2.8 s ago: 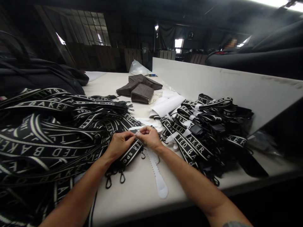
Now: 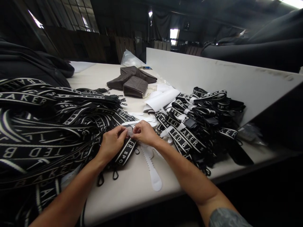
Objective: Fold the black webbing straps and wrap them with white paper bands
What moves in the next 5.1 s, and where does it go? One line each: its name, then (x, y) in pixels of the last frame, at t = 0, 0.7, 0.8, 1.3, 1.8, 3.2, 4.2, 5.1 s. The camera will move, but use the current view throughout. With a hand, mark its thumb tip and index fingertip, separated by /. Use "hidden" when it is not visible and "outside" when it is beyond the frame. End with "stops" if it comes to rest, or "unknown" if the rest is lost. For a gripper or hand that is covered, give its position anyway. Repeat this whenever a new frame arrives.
black lettered webbing strap: (126, 148) (125, 146) (125, 146) (126, 149) (126, 150) (123, 143) (127, 137) (207, 96)
white serrated paper band: (130, 132) (129, 130) (129, 130) (130, 132) (130, 133) (122, 130) (121, 128) hidden
left hand: (128, 130)/(128, 133) (128, 130)/(128, 133) (128, 130)/(128, 133) (129, 132)/(129, 135) (128, 133)/(129, 135) (120, 124)/(118, 128) (117, 122)/(118, 125) (117, 125)/(120, 128)
right hand: (131, 138)/(132, 135) (128, 132)/(131, 130) (128, 132)/(131, 129) (130, 133)/(130, 133) (129, 132)/(130, 134) (125, 128)/(130, 135) (123, 128)/(123, 119) (195, 88)/(199, 88)

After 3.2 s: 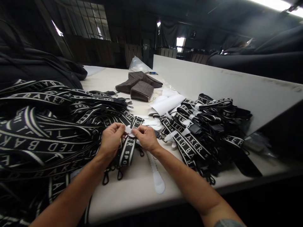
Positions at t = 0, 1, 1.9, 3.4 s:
black lettered webbing strap: (129, 144) (134, 138) (213, 103) hidden
right hand: (132, 130)/(136, 136) (130, 130)/(131, 121) (201, 95)/(205, 95) outside

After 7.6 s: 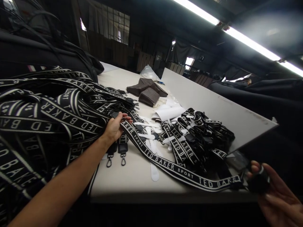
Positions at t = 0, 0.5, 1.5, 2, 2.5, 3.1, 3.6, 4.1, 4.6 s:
black lettered webbing strap: (173, 169) (165, 162) (160, 169) (152, 158) (152, 160) (161, 138) (167, 93) (183, 67) (137, 146)
left hand: (122, 113)/(127, 115) (123, 113)/(128, 115) (132, 116)/(137, 116) (123, 115)/(129, 114) (126, 115)/(128, 113) (126, 117)/(127, 114) (135, 124)/(138, 122) (136, 124)/(137, 122) (118, 129)/(149, 129)
right hand: (261, 183)/(262, 163) (253, 96)/(244, 98) (129, 105)/(138, 109) (124, 113)/(131, 116) (125, 132)/(131, 133) (230, 183)/(208, 167) (205, 55)/(197, 50) unknown

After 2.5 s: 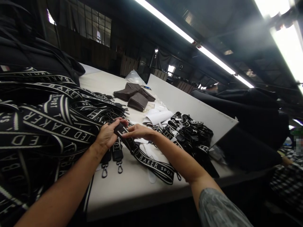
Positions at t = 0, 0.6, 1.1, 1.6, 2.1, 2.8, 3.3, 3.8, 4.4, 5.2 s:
black lettered webbing strap: (149, 162) (158, 140) (162, 100) (177, 82) (142, 148) (132, 131) (123, 143) (129, 142) (136, 139) (137, 128)
left hand: (119, 121)/(121, 119) (118, 123)/(120, 121) (129, 130)/(132, 127) (130, 129)/(131, 127) (123, 135)/(147, 133) (136, 128)/(138, 127) (121, 124)/(123, 123) (131, 124)/(130, 121) (138, 121)/(139, 123) (143, 125)/(143, 127)
right hand: (121, 138)/(127, 139) (215, 164)/(199, 157) (193, 76)/(186, 71) (241, 8)/outside (137, 72)/(137, 74) (149, 84)/(147, 84) (131, 165)/(134, 165) (128, 136)/(127, 127) (132, 140)/(130, 143) (135, 137)/(132, 137)

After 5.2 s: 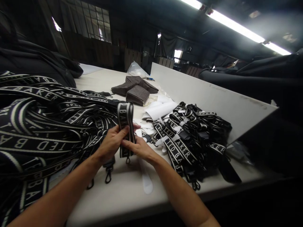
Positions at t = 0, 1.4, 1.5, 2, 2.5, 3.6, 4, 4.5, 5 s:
black lettered webbing strap: (125, 129) (108, 133) (109, 132) (118, 137) (119, 140) (118, 145) stops
white serrated paper band: hidden (127, 139) (130, 138) (132, 135) (132, 140) (130, 146) (131, 143) stops
white serrated paper band: hidden hidden hidden hidden hidden (131, 161) (137, 157) (137, 152) (137, 157)
left hand: (130, 125)/(133, 126) (116, 119)/(114, 121) (119, 121)/(116, 122) (131, 129)/(126, 129) (134, 137)/(131, 134) (133, 142)/(130, 140) (134, 139)/(131, 138) (133, 139)/(128, 137) (134, 142)/(131, 139)
right hand: (123, 140)/(123, 139) (133, 143)/(133, 141) (135, 139)/(135, 140) (130, 136)/(132, 140) (131, 135)/(131, 135) (130, 140)/(132, 141) (131, 136)/(131, 138) (130, 137)/(129, 138) (132, 139)/(132, 140)

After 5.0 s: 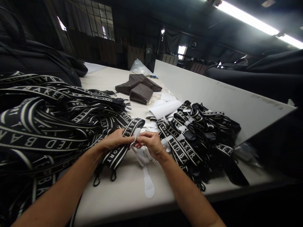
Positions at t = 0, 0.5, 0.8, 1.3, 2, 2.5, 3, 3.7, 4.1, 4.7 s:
black lettered webbing strap: (124, 143) (122, 140) (123, 141) (127, 136) (125, 136) (101, 123) (121, 139) (130, 143) (126, 149) (134, 140)
white serrated paper band: (134, 143) (133, 143) (134, 144) (136, 141) (138, 139) (122, 126) (123, 144) (140, 145) (126, 128) (131, 126)
white serrated paper band: (142, 156) (141, 153) (141, 153) (141, 151) (143, 145) (152, 146) hidden hidden hidden hidden
left hand: (138, 141)/(135, 138) (137, 138)/(132, 136) (138, 140)/(133, 136) (138, 132)/(133, 128) (137, 130)/(131, 127) (114, 114)/(108, 115) (134, 130)/(130, 131) (140, 137)/(139, 140) (138, 143)/(138, 147) (140, 137)/(141, 136)
right hand: (136, 138)/(137, 139) (135, 135)/(134, 136) (135, 137)/(136, 138) (138, 133)/(138, 135) (141, 131)/(142, 132) (163, 122)/(161, 121) (130, 142)/(125, 138) (138, 137)/(139, 141) (134, 144)/(136, 145) (141, 128)/(143, 135)

